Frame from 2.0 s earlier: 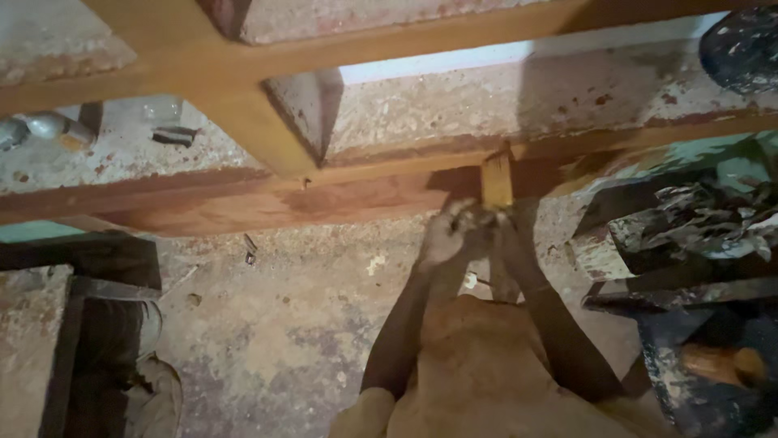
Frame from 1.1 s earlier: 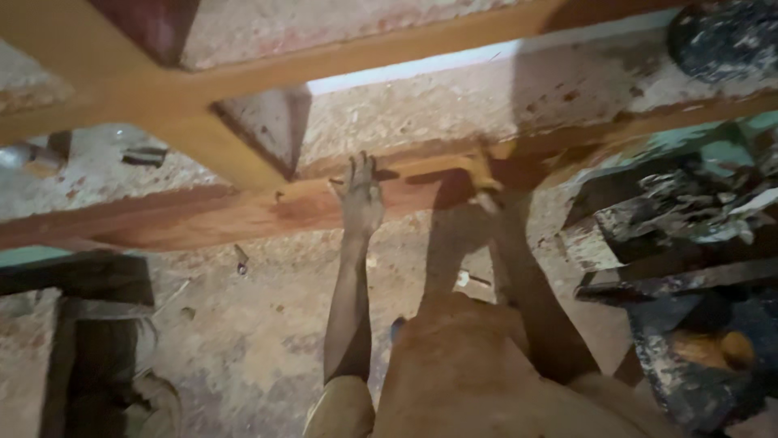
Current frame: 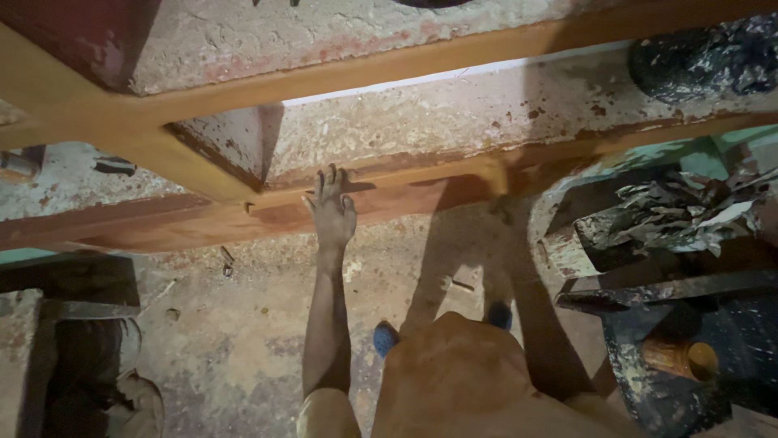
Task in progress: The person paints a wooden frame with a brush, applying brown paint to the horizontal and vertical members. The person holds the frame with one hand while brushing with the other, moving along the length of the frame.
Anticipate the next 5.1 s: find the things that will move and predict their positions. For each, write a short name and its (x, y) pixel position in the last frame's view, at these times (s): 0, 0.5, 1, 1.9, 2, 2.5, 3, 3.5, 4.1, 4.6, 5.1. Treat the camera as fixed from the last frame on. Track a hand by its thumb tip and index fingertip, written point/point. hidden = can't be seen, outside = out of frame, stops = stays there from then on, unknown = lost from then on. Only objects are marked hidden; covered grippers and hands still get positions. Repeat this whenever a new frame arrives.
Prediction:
paint brush with yellow-brown paint: (500, 186) (445, 195) (488, 185) (478, 192) (515, 186) (473, 196) (554, 187) (482, 192) (623, 184) (454, 206) (600, 183)
left hand: (348, 198)/(340, 170) (351, 193)/(344, 167) (359, 187)/(345, 165) (373, 190)/(347, 162) (381, 197)/(359, 166) (386, 201)/(366, 170) (392, 201)/(363, 173) (390, 201)/(364, 171) (390, 196)/(363, 170) (390, 195)/(360, 172) (395, 202)/(364, 170)
right hand: (444, 221)/(447, 204) (439, 214)/(443, 197) (488, 207)/(492, 189) (476, 217)/(479, 198) (517, 208)/(525, 190) (477, 217)/(484, 199) (535, 209)/(544, 193) (482, 227)/(486, 211) (595, 207)/(607, 193) (451, 233)/(451, 217) (550, 199)/(560, 185)

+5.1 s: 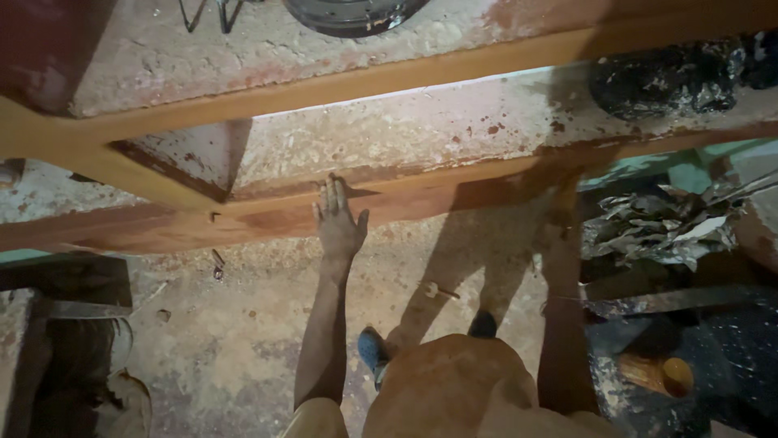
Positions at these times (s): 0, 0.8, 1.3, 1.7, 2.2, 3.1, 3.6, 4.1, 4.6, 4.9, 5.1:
paint brush with yellow-brown paint: (566, 196) (457, 201) (457, 201) (302, 232) (419, 217) (449, 215) (320, 225) (438, 216) (309, 227) (416, 219) (423, 216)
left hand: (367, 212)/(334, 181) (373, 215)/(345, 179) (356, 221)/(330, 182) (282, 220)/(258, 186) (293, 228)/(257, 187) (288, 230)/(258, 186) (284, 229)/(253, 185) (292, 231)/(261, 187) stops
right hand: (519, 211)/(528, 197) (425, 226)/(429, 212) (446, 215)/(457, 204) (318, 260)/(318, 248) (390, 230)/(403, 212) (427, 225)/(440, 209) (323, 257)/(326, 249) (413, 228)/(420, 217) (319, 252)/(319, 236) (390, 231)/(397, 216) (403, 226)/(412, 211)

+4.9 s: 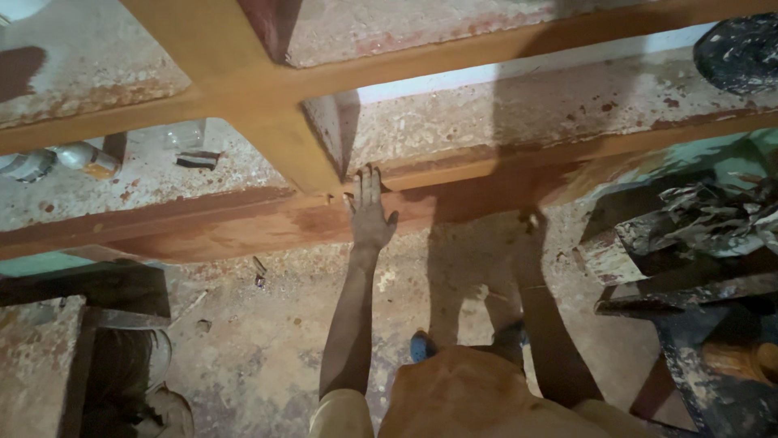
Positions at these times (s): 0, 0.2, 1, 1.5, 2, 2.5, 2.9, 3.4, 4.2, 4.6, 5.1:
paint brush with yellow-brown paint: (535, 200) (541, 197) (503, 195) (452, 200) (495, 189) (454, 195) (475, 192) (469, 196) (521, 196) (436, 204) (519, 198)
right hand: (505, 213)/(512, 198) (519, 208)/(528, 193) (494, 216)/(500, 201) (447, 222)/(451, 206) (490, 211)/(497, 194) (447, 218)/(452, 201) (466, 213)/(472, 196) (460, 210)/(467, 194) (497, 205)/(507, 191) (442, 231)/(441, 215) (487, 213)/(494, 196)

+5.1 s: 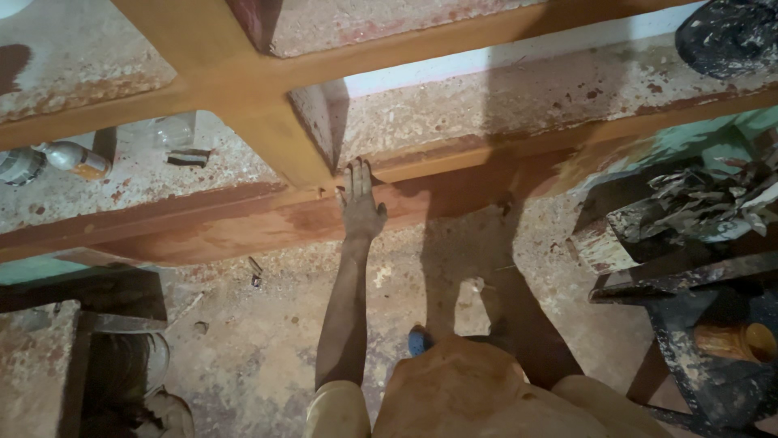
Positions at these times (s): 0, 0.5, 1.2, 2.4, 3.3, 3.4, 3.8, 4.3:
paint brush with yellow-brown paint: (512, 189) (435, 199) (416, 206) (423, 196) (474, 182) (516, 184) (554, 162) (545, 164)
left hand: (382, 207)/(361, 162) (383, 207)/(361, 163) (382, 206)/(364, 161) (373, 174)/(360, 143) (379, 195)/(367, 157) (381, 195)/(368, 155) (382, 194)/(369, 155) (418, 199)/(400, 160)
right hand: (481, 205)/(487, 188) (459, 216)/(462, 196) (423, 228)/(425, 206) (414, 228)/(414, 202) (477, 217)/(483, 191) (513, 209)/(524, 183) (538, 190)/(552, 166) (556, 200)/(564, 177)

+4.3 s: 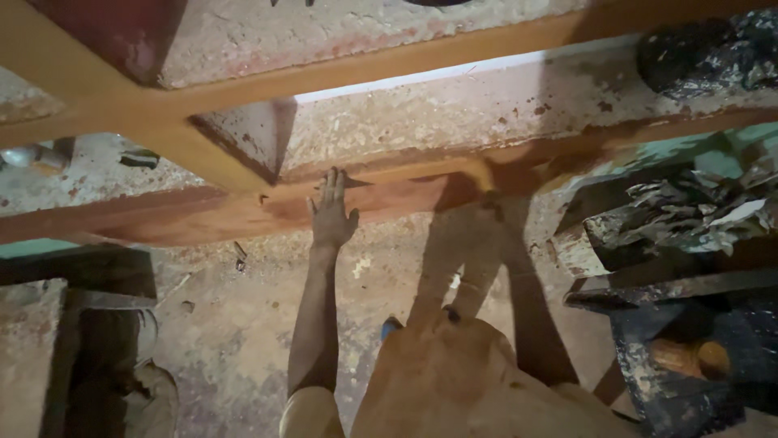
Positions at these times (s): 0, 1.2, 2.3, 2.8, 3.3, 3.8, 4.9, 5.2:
paint brush with yellow-brown paint: (484, 183) (566, 186) (423, 202) (348, 205) (385, 203) (325, 212) (362, 208) (322, 219)
left hand: (356, 212)/(337, 173) (358, 208)/(331, 172) (346, 224)/(326, 180) (282, 239)/(253, 210) (281, 240)/(251, 207) (277, 241)/(248, 204) (240, 242)/(213, 209) (183, 234)/(145, 199)
right hand: (492, 219)/(502, 197) (548, 210)/(564, 197) (406, 228)/(419, 207) (351, 244)/(355, 223) (371, 228)/(378, 214) (329, 243)/(329, 231) (359, 243)/(360, 226) (315, 245)/(323, 228)

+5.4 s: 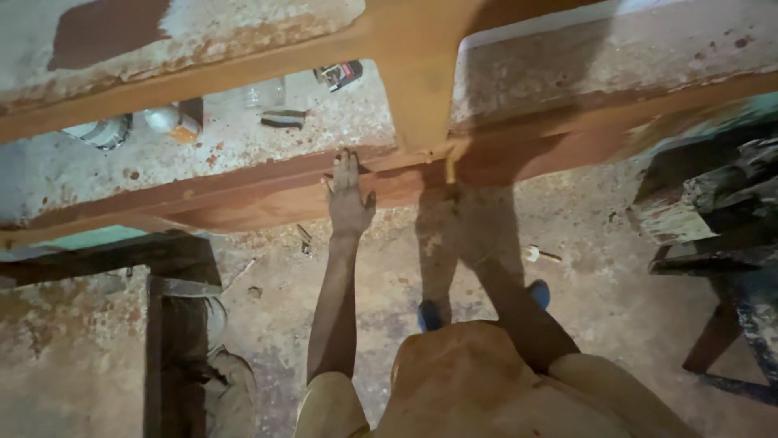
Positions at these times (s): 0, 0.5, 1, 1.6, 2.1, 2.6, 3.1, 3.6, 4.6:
paint brush with yellow-brown paint: (451, 174) (413, 169) (406, 173) (421, 149) (408, 157) (422, 177) (418, 167) (417, 169) (439, 169)
right hand: (449, 202)/(455, 184) (419, 209)/(426, 177) (404, 206)/(408, 179) (430, 174)/(424, 158) (412, 191)/(412, 160) (432, 204)/(425, 189) (417, 201)/(419, 178) (418, 200)/(418, 180) (442, 199)/(450, 165)

